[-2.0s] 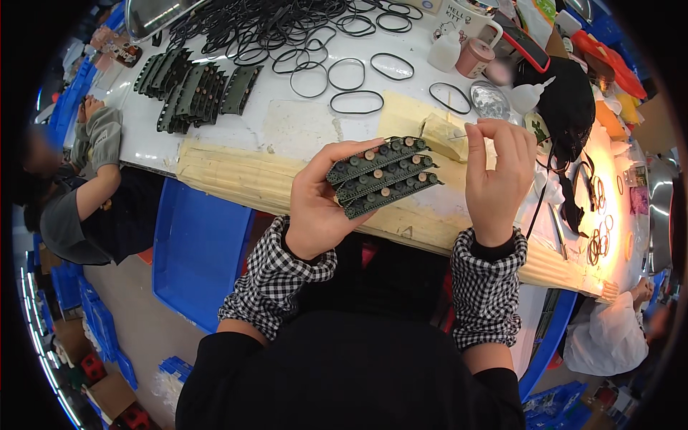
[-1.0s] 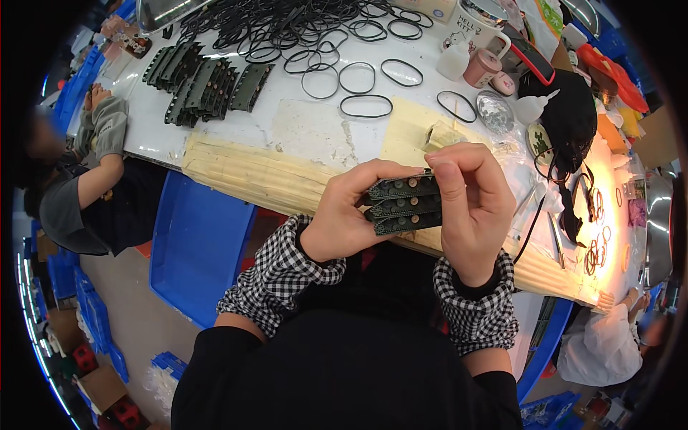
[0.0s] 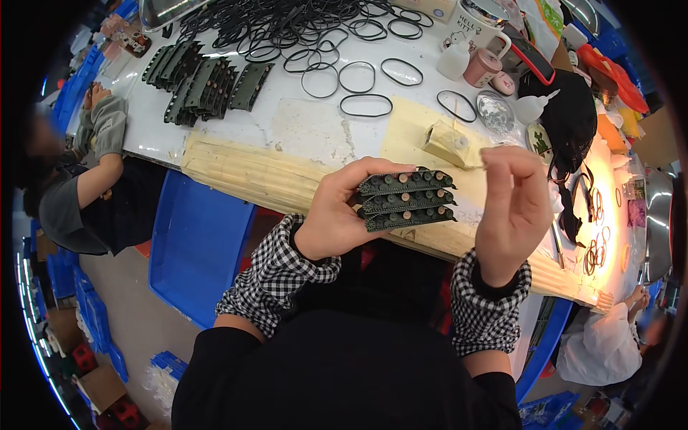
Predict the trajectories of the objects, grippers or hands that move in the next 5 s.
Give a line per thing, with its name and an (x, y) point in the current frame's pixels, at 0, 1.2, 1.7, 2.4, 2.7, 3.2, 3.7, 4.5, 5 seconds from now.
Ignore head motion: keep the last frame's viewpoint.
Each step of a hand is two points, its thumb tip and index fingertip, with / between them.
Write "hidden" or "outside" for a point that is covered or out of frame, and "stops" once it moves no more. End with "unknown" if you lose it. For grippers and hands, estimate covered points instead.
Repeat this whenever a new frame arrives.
stack of dark green toy tank chassis: (406, 199) (398, 193) (399, 193) (392, 179) (383, 174) (384, 178) (388, 184) (383, 179) (402, 185)
thin glue applicator needle: (473, 167) (466, 141) (469, 140) (473, 138) (463, 138) (471, 143) stops
metal tweezers: (519, 208) (519, 208) (519, 208) (519, 208) (519, 208) (519, 208) (519, 208) (515, 218) (513, 223)
left hand: (408, 228)/(409, 174) (396, 218)/(398, 164) (404, 216)/(402, 164) (394, 199)/(388, 150) (379, 191)/(374, 143) (383, 198)/(374, 154) (390, 210)/(379, 158) (378, 205)/(372, 154) (400, 212)/(395, 163)
right hand: (483, 158)/(487, 163) (480, 137)/(488, 143) (421, 191)/(431, 190) (490, 133)/(498, 138) (473, 136)/(482, 136) (397, 214)/(399, 201) (399, 216)/(395, 204) (497, 195)/(499, 188) (528, 232)/(522, 220)

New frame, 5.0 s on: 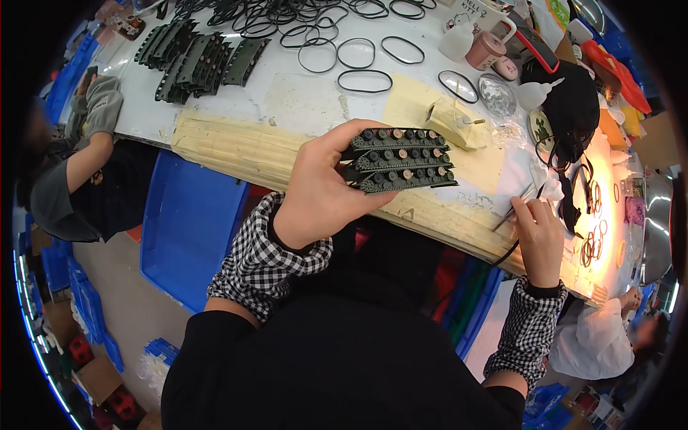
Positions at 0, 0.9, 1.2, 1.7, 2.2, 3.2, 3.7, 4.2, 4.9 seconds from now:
stack of dark green toy tank chassis: (401, 160) (414, 188) (414, 187) (413, 185) (414, 188) (408, 181) (405, 157) (409, 145) (388, 136)
metal tweezers: (513, 209) (468, 250) (465, 251) (473, 254) (463, 238) (504, 233) hidden hidden (493, 182)
left hand: (398, 189)/(394, 137) (408, 212)/(419, 159) unknown
right hand: (527, 219)/(522, 206) (432, 248)/(442, 229) (427, 250)/(433, 230) (431, 249)/(446, 230) (428, 244)/(438, 220) (473, 235)/(469, 218) outside outside (507, 198)/(503, 180)

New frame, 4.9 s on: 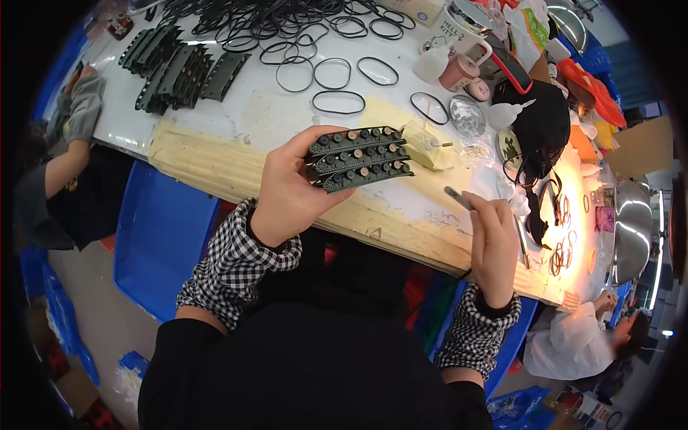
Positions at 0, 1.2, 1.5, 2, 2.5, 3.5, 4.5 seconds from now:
stack of dark green toy tank chassis: (360, 158) (381, 174) (382, 177) (367, 178) (381, 241) (385, 249) (385, 242)
thin glue applicator needle: (443, 145) hidden hidden (462, 146) (410, 190) (454, 138) hidden
metal tweezers: (462, 201) hidden hidden (457, 218) stops
left hand: (356, 186)/(352, 133) (380, 203)/(378, 146) (383, 204)/(378, 147) (361, 205)/(364, 148) (371, 261)/(391, 220) (371, 272)/(395, 229) (373, 264)/(398, 221)
right hand: (475, 217)/(472, 199) (414, 185)/(419, 184) (410, 185)/(418, 185) (484, 148)/(487, 154) (435, 175)/(428, 171) (473, 137)/(478, 142) (400, 186)/(399, 187)

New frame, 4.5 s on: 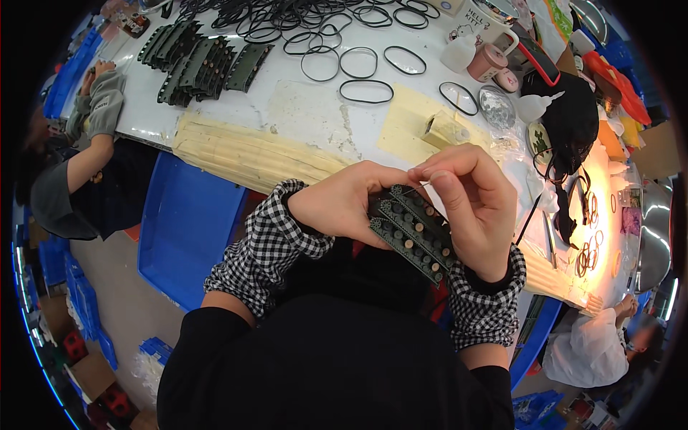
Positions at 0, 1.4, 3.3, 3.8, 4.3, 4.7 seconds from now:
stack of dark green toy tank chassis: (414, 231) (408, 222) (397, 215) (410, 206) (436, 179) (408, 177)
right hand: (431, 174)/(429, 176) (410, 186)/(414, 185) (394, 232)/(434, 188) (402, 227)/(446, 183) (399, 231)/(463, 163) (375, 217)/(448, 152)

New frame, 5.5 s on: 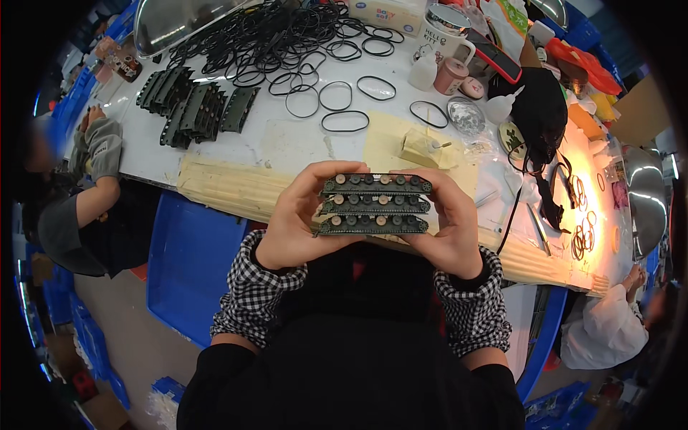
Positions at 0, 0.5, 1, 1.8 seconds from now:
stack of dark green toy tank chassis: (375, 203) (360, 188) (366, 182) (370, 189)
thin glue applicator needle: (443, 145) (443, 145) (450, 143) (441, 160)
left hand: (363, 241)/(357, 165) (357, 214)/(355, 158) (361, 203)/(360, 151) (367, 213)/(365, 157)
right hand: (396, 225)/(400, 178) (422, 189)/(446, 138) (465, 147)/(470, 148) (470, 156)/(464, 158)

